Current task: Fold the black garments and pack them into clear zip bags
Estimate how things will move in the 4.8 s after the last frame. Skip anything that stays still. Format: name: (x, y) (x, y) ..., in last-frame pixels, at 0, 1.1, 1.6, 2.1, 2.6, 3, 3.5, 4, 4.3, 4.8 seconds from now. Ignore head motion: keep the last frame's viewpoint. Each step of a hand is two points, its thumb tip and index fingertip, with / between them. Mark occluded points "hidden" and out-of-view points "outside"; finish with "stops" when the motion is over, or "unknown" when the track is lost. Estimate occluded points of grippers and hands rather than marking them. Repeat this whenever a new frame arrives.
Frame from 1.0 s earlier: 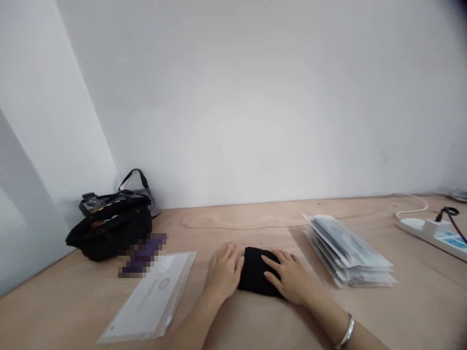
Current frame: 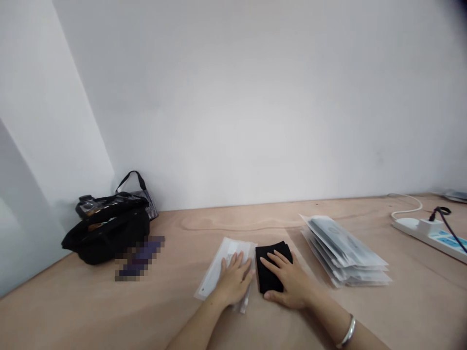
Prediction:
black balaclava garment: (274, 267) (272, 269) (267, 285) (265, 291) (262, 288) (259, 279) (260, 279) (259, 276) (260, 275) (260, 269)
clear zip bag with logo: (228, 272) (234, 276) (232, 274) (252, 259) stops
left hand: (254, 272)/(252, 260) (251, 265)/(254, 269) (252, 266)/(260, 267) (261, 278)/(264, 267) (260, 306)/(264, 273) (258, 296)/(257, 263) (255, 281)/(260, 268) (254, 275)/(261, 268) (256, 295)/(256, 263) (251, 276)/(255, 263)
right hand: (266, 299)/(261, 258) (260, 281)/(252, 258) (257, 276)/(251, 263) (275, 310)/(261, 256) (273, 319)/(262, 263) (268, 295)/(263, 260) (269, 293)/(260, 267) (266, 277)/(260, 260) (272, 298)/(264, 258) (272, 284)/(263, 264)

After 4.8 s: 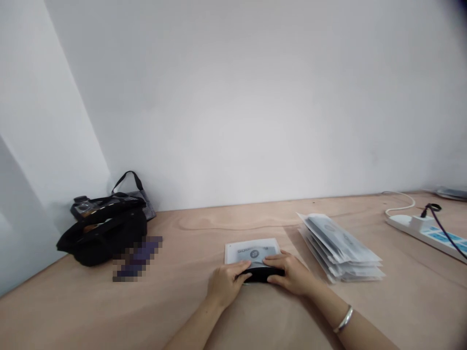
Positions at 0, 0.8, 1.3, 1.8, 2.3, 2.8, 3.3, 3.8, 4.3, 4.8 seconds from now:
black balaclava garment: (258, 267) (256, 262) (253, 261) (255, 258) (260, 263) (258, 266) (257, 265) (273, 225) (328, 228) (328, 228)
clear zip bag with logo: (253, 257) (253, 256) (253, 257) (254, 257) (258, 264) (256, 265) (255, 263) (271, 223) (328, 227) (328, 227)
left hand: (249, 274)/(253, 262) (248, 271)/(257, 263) (228, 282)/(237, 270) (229, 279)/(228, 290) (225, 281)/(225, 293) (257, 277)/(256, 255) (253, 281)/(255, 258) (236, 264)/(227, 241) (240, 269)/(238, 256) (244, 273)/(238, 256)
right hand: (270, 281)/(261, 262) (280, 263)/(274, 262) (258, 283)/(254, 271) (239, 281)/(242, 286) (295, 280)/(298, 287) (267, 302)/(258, 255) (275, 281)/(256, 258) (296, 243)/(281, 232) (311, 238)/(307, 231) (260, 281)/(257, 261)

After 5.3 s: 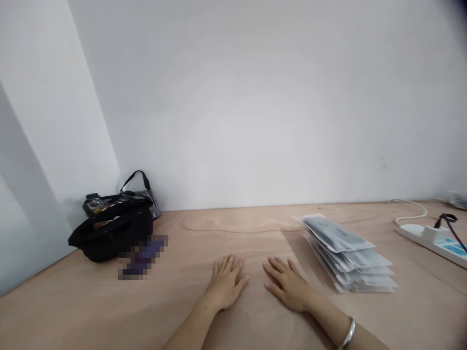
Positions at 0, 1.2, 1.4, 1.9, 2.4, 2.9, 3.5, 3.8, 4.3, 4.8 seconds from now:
black balaclava garment: (336, 234) (310, 228) (253, 249) (239, 295) (227, 294) (227, 294) (227, 294) (227, 294) (228, 293) (261, 273)
clear zip bag with logo: (336, 233) (310, 228) (253, 248) (241, 295) (229, 291) stops

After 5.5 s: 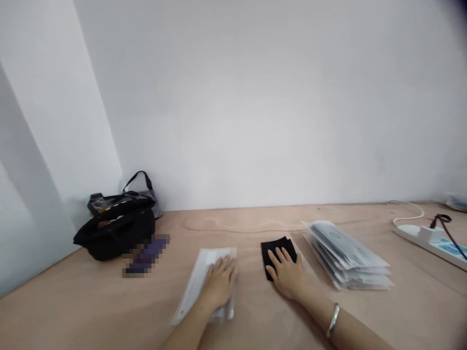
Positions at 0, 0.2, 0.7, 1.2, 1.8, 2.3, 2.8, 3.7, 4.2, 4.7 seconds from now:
black balaclava garment: (279, 258) (279, 255) (279, 254) (275, 252) (267, 257) (268, 255) (261, 253) (259, 252) (262, 252) (264, 279)
clear zip bag with logo: (210, 284) (190, 286) stops
left hand: (236, 274)/(235, 260) (217, 274)/(218, 261) (258, 274)/(253, 259) (246, 266)/(243, 254) (238, 258)/(238, 245) (268, 269)/(262, 252) (243, 260)/(236, 247) (240, 243)/(240, 236) (233, 251)/(242, 248) (234, 321)/(243, 307)
right hand: (269, 267)/(268, 252) (269, 262)/(269, 248) (289, 259)/(293, 254) (286, 249)/(285, 245) (255, 259)/(251, 252) (277, 261)/(274, 249) (278, 258)/(276, 245) (283, 245)/(273, 237) (291, 254)/(285, 254) (305, 319)/(298, 306)

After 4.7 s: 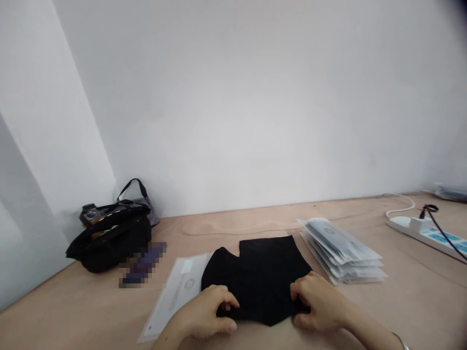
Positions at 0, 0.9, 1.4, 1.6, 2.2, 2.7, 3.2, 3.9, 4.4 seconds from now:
clear zip bag with logo: (340, 240) (340, 240) (338, 241) (334, 242) (260, 259) (246, 293) stops
black fabric garment: (338, 239) (338, 239) (336, 240) (333, 241) (258, 258) (242, 292) stops
right hand: (303, 317)/(296, 305) (262, 292)/(262, 265) (306, 237)/(304, 227) (313, 234)/(311, 229) (278, 264)/(262, 257) (271, 274)/(260, 255) (268, 270)/(266, 256) (256, 247)/(258, 251) (265, 285)/(264, 291)

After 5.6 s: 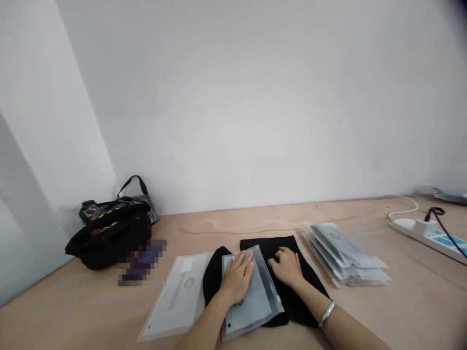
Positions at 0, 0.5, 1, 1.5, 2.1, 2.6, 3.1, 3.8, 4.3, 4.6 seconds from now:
clear zip bag with logo: (249, 293) (250, 294) (249, 295) (215, 284) (173, 297) stops
black fabric garment: (276, 274) (285, 264) (290, 261) (289, 260) (288, 260) (287, 260) (274, 256) (269, 257) stops
left hand: (253, 263)/(252, 253) (248, 266)/(244, 253) (244, 270)/(241, 256) (208, 257)/(204, 247) (237, 265)/(240, 252) (249, 272)/(242, 256) (231, 263)/(217, 255) (266, 271)/(260, 251) (233, 264)/(230, 238) (243, 261)/(250, 245)
right hand: (272, 258)/(274, 259) (271, 261)/(267, 247) (272, 256)/(273, 244) (269, 265)/(270, 250) (291, 254)/(287, 248) (302, 251)/(300, 243) (252, 251)/(248, 235) (290, 253)/(277, 246) (289, 240)/(283, 236) (263, 259)/(263, 247)

